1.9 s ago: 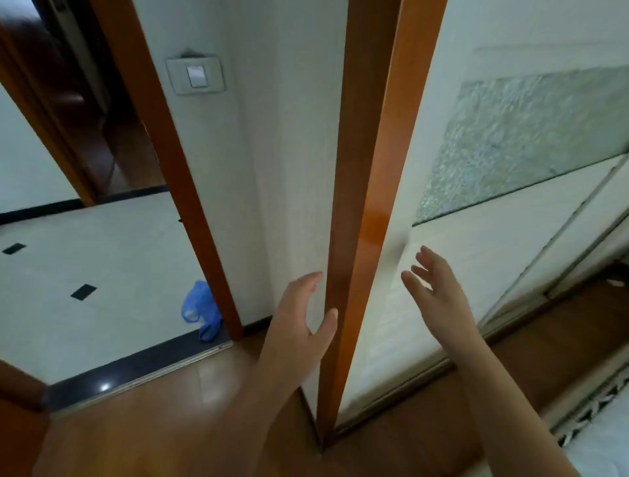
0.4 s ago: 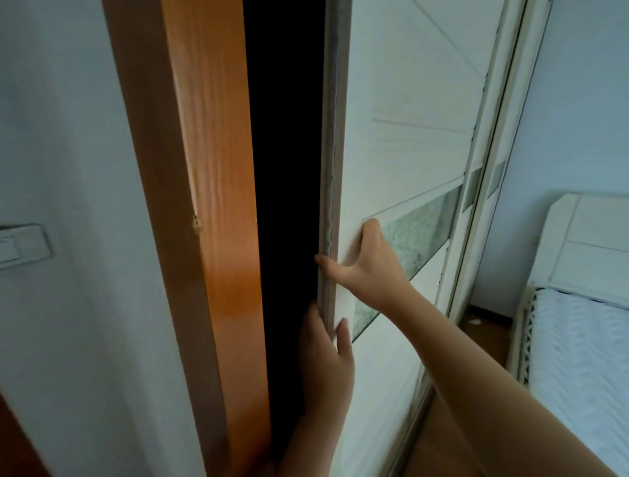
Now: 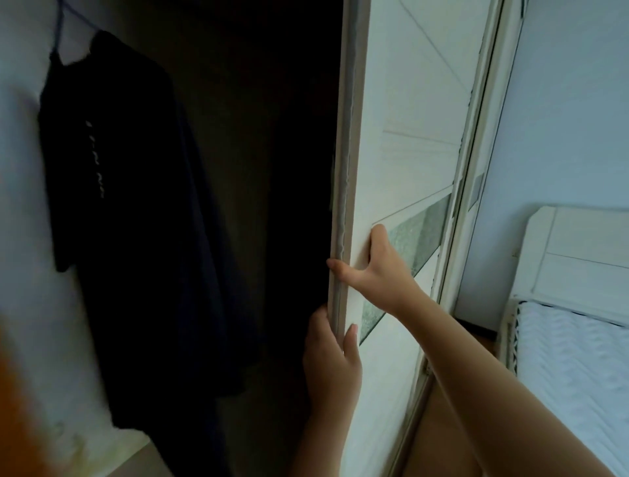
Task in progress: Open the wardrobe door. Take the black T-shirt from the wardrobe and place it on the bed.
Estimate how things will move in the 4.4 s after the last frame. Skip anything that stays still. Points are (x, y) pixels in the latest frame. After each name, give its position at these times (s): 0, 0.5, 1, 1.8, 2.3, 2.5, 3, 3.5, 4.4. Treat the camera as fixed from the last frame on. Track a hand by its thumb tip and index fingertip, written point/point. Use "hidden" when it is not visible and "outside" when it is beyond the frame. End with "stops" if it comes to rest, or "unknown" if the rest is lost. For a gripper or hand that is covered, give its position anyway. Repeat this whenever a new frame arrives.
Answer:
white sliding wardrobe door: (413, 238) (447, 210) (461, 199) (464, 200) (473, 238) stops
black T-shirt on purple hanger: (143, 246) (143, 246) (143, 246) (143, 246) (143, 246) (143, 246) (143, 246) (185, 239) (149, 223)
left hand: (354, 321)/(328, 299) (411, 263)/(388, 257) (430, 242)/(416, 235) (433, 246)/(415, 232) (340, 310)/(333, 303) (318, 303)/(303, 288) (240, 226)/(223, 179) (119, 132)/(75, 31) unknown
right hand: (326, 259)/(360, 247) (389, 223)/(407, 218) (418, 207)/(431, 205) (422, 206)/(432, 207) (388, 301)/(386, 292) (342, 301)/(338, 291) (230, 145)/(230, 136) (168, 83)/(161, 79) (195, 28)/(202, 60)

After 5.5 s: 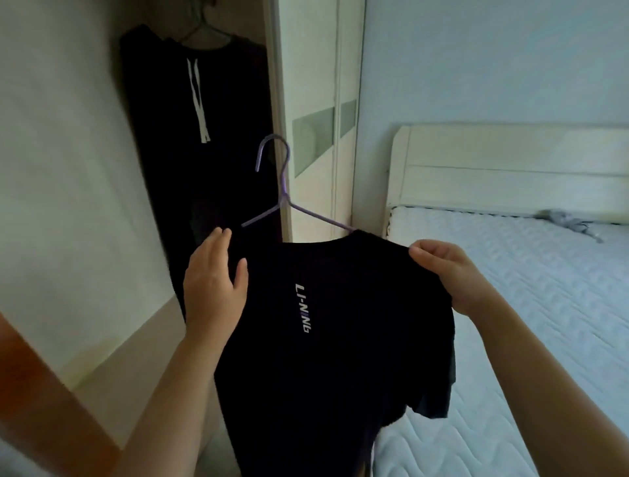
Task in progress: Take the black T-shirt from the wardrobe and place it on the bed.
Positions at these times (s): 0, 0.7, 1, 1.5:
black T-shirt on purple hanger: (319, 349) outside outside hidden
left hand: (242, 258)/(228, 231) (500, 374)/(490, 370) outside unknown
right hand: (407, 248)/(406, 266) outside unknown

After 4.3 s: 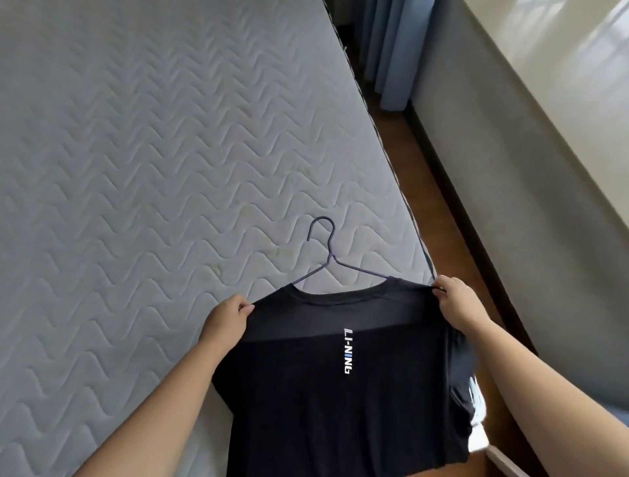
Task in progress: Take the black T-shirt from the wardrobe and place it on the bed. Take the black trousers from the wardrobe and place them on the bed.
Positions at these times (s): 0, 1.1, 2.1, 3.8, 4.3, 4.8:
black T-shirt on purple hanger: (346, 388) (330, 293) (341, 375) hidden hidden hidden
left hand: (248, 304)/(246, 314) (262, 239)/(259, 240) outside unknown
right hand: (438, 289)/(433, 289) (388, 228)/(388, 225) (470, 446)/(464, 435) outside outside outside

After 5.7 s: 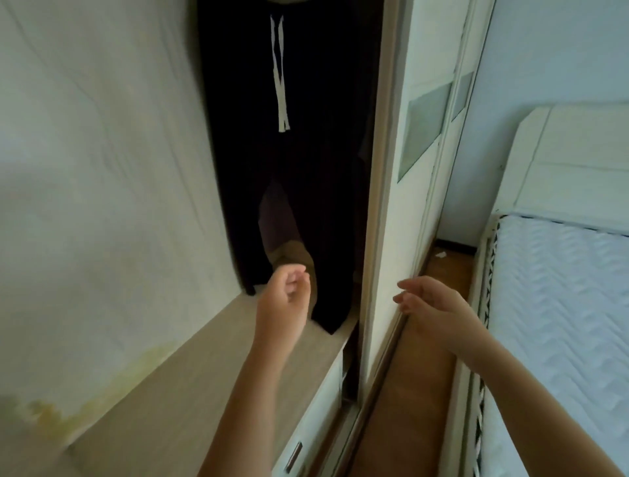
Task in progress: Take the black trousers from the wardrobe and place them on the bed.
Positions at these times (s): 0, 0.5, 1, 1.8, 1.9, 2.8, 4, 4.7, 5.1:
black drawstring trousers on blue hanger: (285, 148) (285, 148) (300, 149) (295, 137) (295, 132) (291, 230) outside hidden hidden
left hand: (306, 274)/(310, 265) (251, 145)/(256, 136) (251, 97)/(256, 88) (232, 91)/(239, 84) (230, 87)/(237, 79) (190, 109)/(172, 91) outside/(619, 419) unknown
right hand: (402, 293)/(392, 282) (325, 93)/(318, 83) (323, 10)/outside outside outside (332, 105)/(335, 109) outside unknown

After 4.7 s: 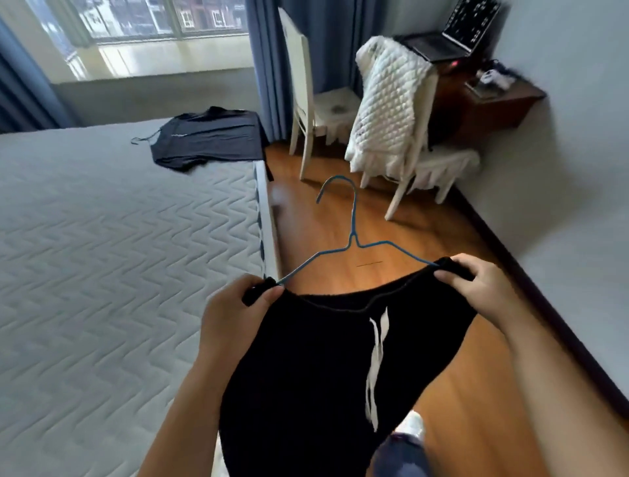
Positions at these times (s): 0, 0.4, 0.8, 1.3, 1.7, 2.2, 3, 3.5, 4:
black drawstring trousers on blue hanger: (329, 379) (407, 332) (420, 282) (352, 212) (299, 182) (236, 175) (219, 210) (215, 235) (222, 246)
left hand: (278, 284)/(272, 283) (449, 186)/(439, 187) (462, 150)/(457, 150) (326, 100)/(321, 102) (264, 100)/(266, 94) (198, 70)/(196, 80) (114, 138)/(115, 150) (105, 201)/(107, 207) (116, 226)/(121, 230)
right hand: (432, 273)/(436, 272) (569, 216)/(576, 215) (576, 165)/(575, 166) (404, 81)/(408, 78) (314, 63)/(317, 58) (220, 40)/(219, 38) (144, 103)/(144, 106) (134, 152)/(136, 155) (143, 175)/(145, 176)

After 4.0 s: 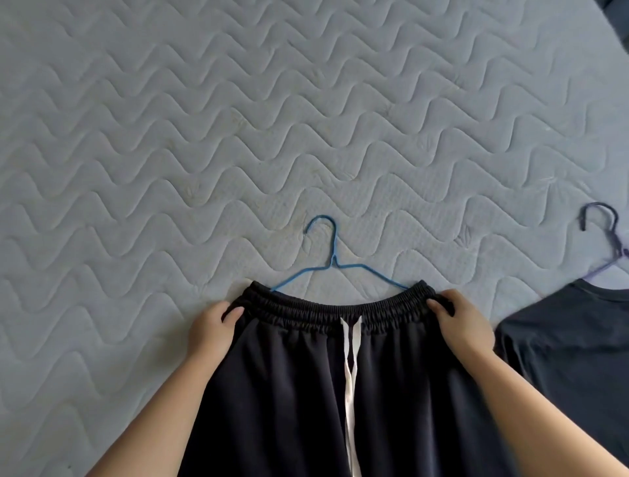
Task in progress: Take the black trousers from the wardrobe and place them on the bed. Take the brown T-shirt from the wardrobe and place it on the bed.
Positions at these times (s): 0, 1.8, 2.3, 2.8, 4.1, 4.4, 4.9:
black drawstring trousers on blue hanger: (344, 408) (359, 332) (359, 332) hidden hidden hidden hidden

